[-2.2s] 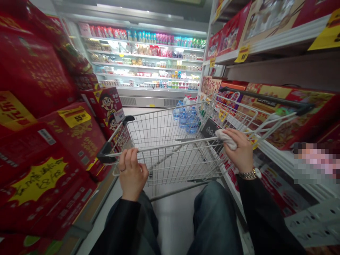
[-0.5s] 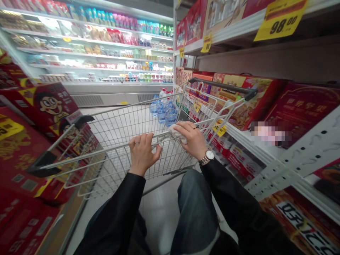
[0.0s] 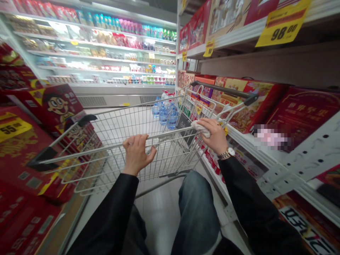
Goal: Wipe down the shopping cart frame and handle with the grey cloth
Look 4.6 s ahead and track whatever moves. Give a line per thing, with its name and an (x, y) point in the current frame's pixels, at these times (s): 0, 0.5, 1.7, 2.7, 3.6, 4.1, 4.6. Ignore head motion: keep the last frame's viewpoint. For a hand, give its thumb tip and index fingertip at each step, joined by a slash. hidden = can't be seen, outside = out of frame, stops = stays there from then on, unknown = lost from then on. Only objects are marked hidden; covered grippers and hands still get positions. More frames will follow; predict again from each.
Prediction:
metal wire shopping cart: (143, 138) (143, 138) (141, 139) (133, 129) (113, 121) hidden hidden
grey cloth: (201, 128) (169, 137) (225, 112) (241, 97) (167, 94) (164, 96) (53, 120)
left hand: (152, 147)/(148, 137) (153, 146)/(148, 137) (121, 140)/(123, 141) (92, 119)/(92, 124) (105, 98)/(136, 120) unknown
right hand: (203, 133)/(196, 123) (172, 140)/(163, 131) (225, 114)/(221, 105) (240, 101)/(227, 96) (172, 102)/(155, 92) (167, 104)/(153, 90) (73, 130)/(22, 108)

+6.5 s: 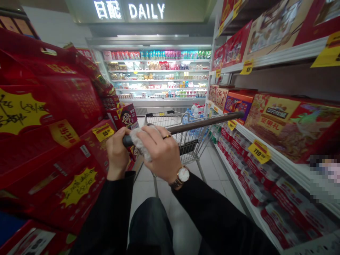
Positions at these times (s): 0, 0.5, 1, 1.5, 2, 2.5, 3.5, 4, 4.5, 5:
grey cloth: (140, 142) (151, 141) (181, 134) (201, 128) (174, 136) (224, 115) (162, 141) (209, 136) (229, 132) (206, 134)
right hand: (148, 147)/(140, 132) (149, 149)/(142, 136) (178, 140)/(175, 127) (201, 131)/(201, 121) (178, 142)/(168, 129) (224, 117)/(219, 113) (161, 146)/(157, 132) (205, 140)/(204, 130) (227, 135)/(229, 125) (206, 140)/(204, 129)

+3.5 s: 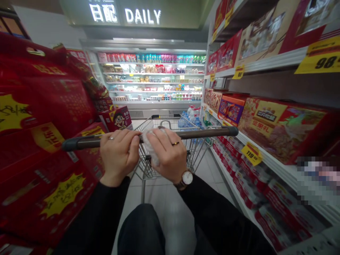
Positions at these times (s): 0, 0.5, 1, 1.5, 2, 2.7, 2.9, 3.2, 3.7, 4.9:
metal wire shopping cart: (167, 145) (170, 145) (173, 144) (171, 144) (170, 143) (169, 139) (168, 141) (159, 139) (164, 141) (172, 149)
grey cloth: (152, 145) (200, 140) (220, 136) (197, 138) (183, 141) (241, 137) (228, 148) (192, 157) (145, 162) (164, 162)
left hand: (139, 138)/(143, 135) (150, 135)/(154, 134) (150, 137)/(154, 134) (150, 138)/(154, 133) (152, 138)/(156, 132) (124, 133)/(131, 132) (111, 130)/(119, 131) (140, 148)/(152, 142) (106, 149)/(123, 152) (81, 145)/(94, 149)
right hand: (151, 151)/(146, 136) (196, 144)/(195, 134) (218, 139)/(219, 129) (197, 144)/(195, 133) (186, 146)/(180, 135) (238, 137)/(226, 130) (223, 148)/(213, 140) (193, 159)/(182, 147) (146, 171)/(136, 154) (165, 169)/(157, 154)

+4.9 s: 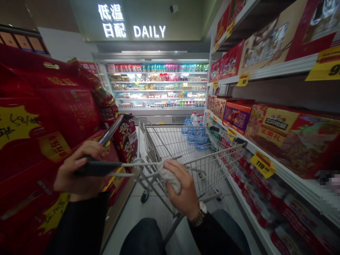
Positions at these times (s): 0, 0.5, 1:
metal wire shopping cart: (178, 161) (181, 165) (184, 170)
grey cloth: (169, 176) (165, 183) (163, 191)
right hand: (171, 185)/(163, 167) (168, 190)/(159, 174) (165, 201)/(158, 184)

